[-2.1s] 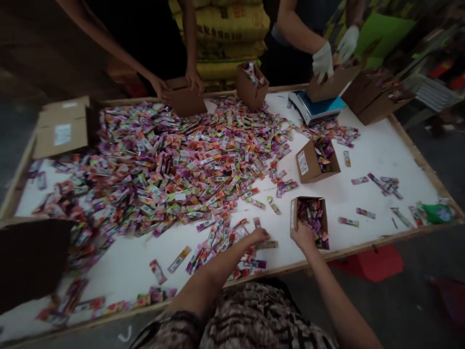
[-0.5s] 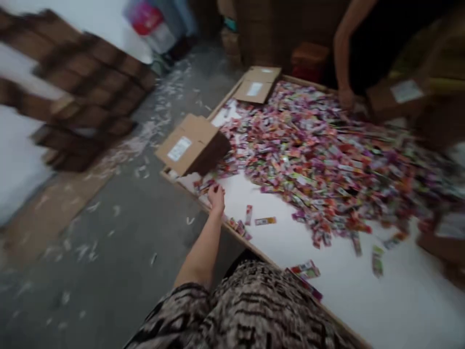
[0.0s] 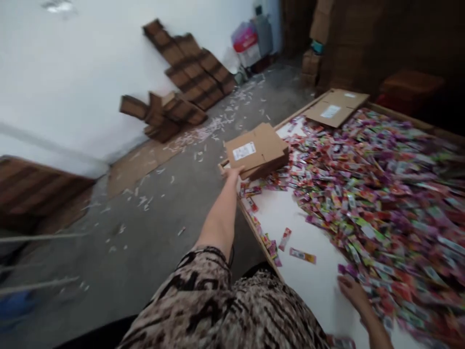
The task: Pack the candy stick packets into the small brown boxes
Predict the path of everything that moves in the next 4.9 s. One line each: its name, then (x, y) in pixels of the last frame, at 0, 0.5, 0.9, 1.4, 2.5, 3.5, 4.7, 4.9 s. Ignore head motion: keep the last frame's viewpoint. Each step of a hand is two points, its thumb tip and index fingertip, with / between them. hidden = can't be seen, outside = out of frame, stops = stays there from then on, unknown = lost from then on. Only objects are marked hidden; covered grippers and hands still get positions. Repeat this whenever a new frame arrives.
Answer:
small brown cardboard box: (254, 148) (306, 189) (344, 294) (362, 306) (347, 304) (327, 294) (325, 290) (339, 282)
left hand: (246, 165)/(235, 164) (260, 206)/(256, 196) (311, 260)/(309, 255) (329, 263)/(328, 245) (329, 300)/(327, 275) (324, 283)/(324, 283) (321, 314)/(342, 301) (324, 300)/(350, 284)
right hand: (340, 282)/(341, 282) (365, 264)/(370, 246) (375, 299)/(390, 299) (407, 326)/(408, 313) unknown

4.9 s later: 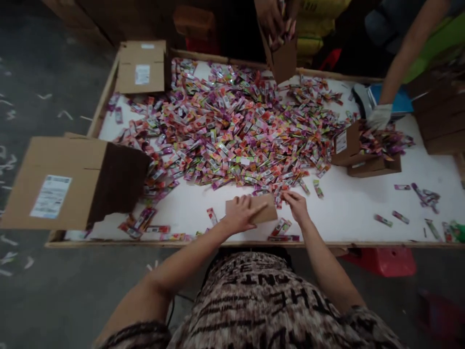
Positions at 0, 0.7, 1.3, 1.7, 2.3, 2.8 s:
small brown cardboard box: (251, 209) (243, 182) (254, 189) (239, 199) (248, 193) (250, 191)
bunch of candy stick packets: hidden hidden (268, 171) (244, 183) (251, 188) (255, 188)
left hand: (256, 226)/(260, 201) (233, 194)/(230, 193) (246, 200)/(244, 198) (242, 206)/(231, 189) (247, 191)/(249, 185) (245, 185)/(249, 183)

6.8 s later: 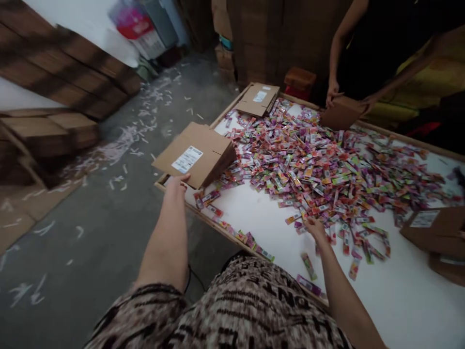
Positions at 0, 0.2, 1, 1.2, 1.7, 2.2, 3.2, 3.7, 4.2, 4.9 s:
small brown cardboard box: (193, 153) (187, 144) (293, 229) (298, 237) (294, 252) (290, 252) (294, 204) (297, 218) (298, 216) (307, 217)
bunch of candy stick packets: hidden hidden hidden hidden hidden hidden (351, 210) (323, 210) (299, 203) (309, 213)
left hand: (187, 167)/(178, 171) (197, 181)/(187, 173) (273, 211)/(266, 202) (286, 230)/(287, 220) (283, 244)/(276, 222) (288, 250)/(288, 252) (284, 209)/(278, 205) (286, 226)/(282, 223) (292, 226)/(276, 204) (310, 222)/(313, 224)
right hand: (303, 218)/(304, 218) (298, 217)/(299, 212) (315, 239)/(317, 230) (309, 243)/(317, 235) (310, 258)/(309, 253) (294, 262)/(289, 255) (366, 202)/(363, 203) (324, 207)/(320, 206) (309, 212)/(307, 212) (307, 218)/(305, 219)

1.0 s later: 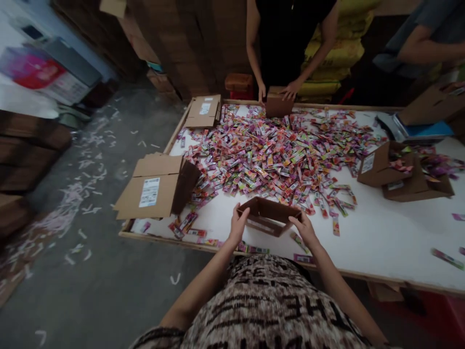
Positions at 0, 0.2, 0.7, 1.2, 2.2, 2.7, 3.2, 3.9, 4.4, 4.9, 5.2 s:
small brown cardboard box: (269, 215) (275, 221) (275, 236) (274, 238) (261, 198) (269, 210) (271, 203) (280, 200) (280, 201) (290, 209) (334, 212)
bunch of candy stick packets: hidden hidden hidden hidden (316, 179) (291, 188) (269, 190) (280, 195) (284, 200) (288, 209) hidden
left hand: (246, 207)/(239, 202) (262, 220)/(260, 211) (265, 233)/(253, 216) (273, 236)/(275, 238) (260, 201)/(255, 201) (267, 216)/(264, 215) (270, 213)/(252, 200) (284, 203)/(287, 203) (283, 200)/(283, 198) (280, 180)/(276, 184) (311, 187)/(315, 194)
right hand: (289, 216)/(290, 207) (286, 221)/(292, 212) (289, 234)/(287, 230) (282, 244)/(276, 241) (323, 167)/(323, 169) (290, 185)/(288, 185) (279, 195)/(279, 195) (280, 201)/(280, 203) (283, 215)/(283, 210) (298, 222)/(294, 221) (345, 236)/(341, 232)

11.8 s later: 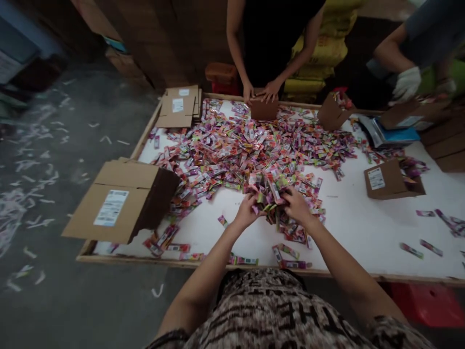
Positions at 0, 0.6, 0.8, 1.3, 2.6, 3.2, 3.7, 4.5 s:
small brown cardboard box: (267, 204) (271, 194) (278, 199) (281, 203) (276, 208) (270, 216) (270, 216) (279, 217)
bunch of candy stick packets: (269, 192) (269, 182) (276, 186) (276, 201) (280, 206) (271, 216) hidden hidden
left hand: (269, 212)/(263, 200) (259, 185)/(255, 178) (262, 195)/(262, 188) (258, 205)/(257, 206) (272, 205)/(272, 194) (252, 210)/(251, 198) (246, 180)/(246, 177) (265, 218)/(273, 213)
right hand: (285, 205)/(278, 197) (275, 190)/(276, 174) (286, 180)/(284, 176) (273, 206)/(268, 198) (312, 234)/(317, 233) (306, 213)/(308, 211) (276, 215)/(271, 210) (291, 215)/(288, 206)

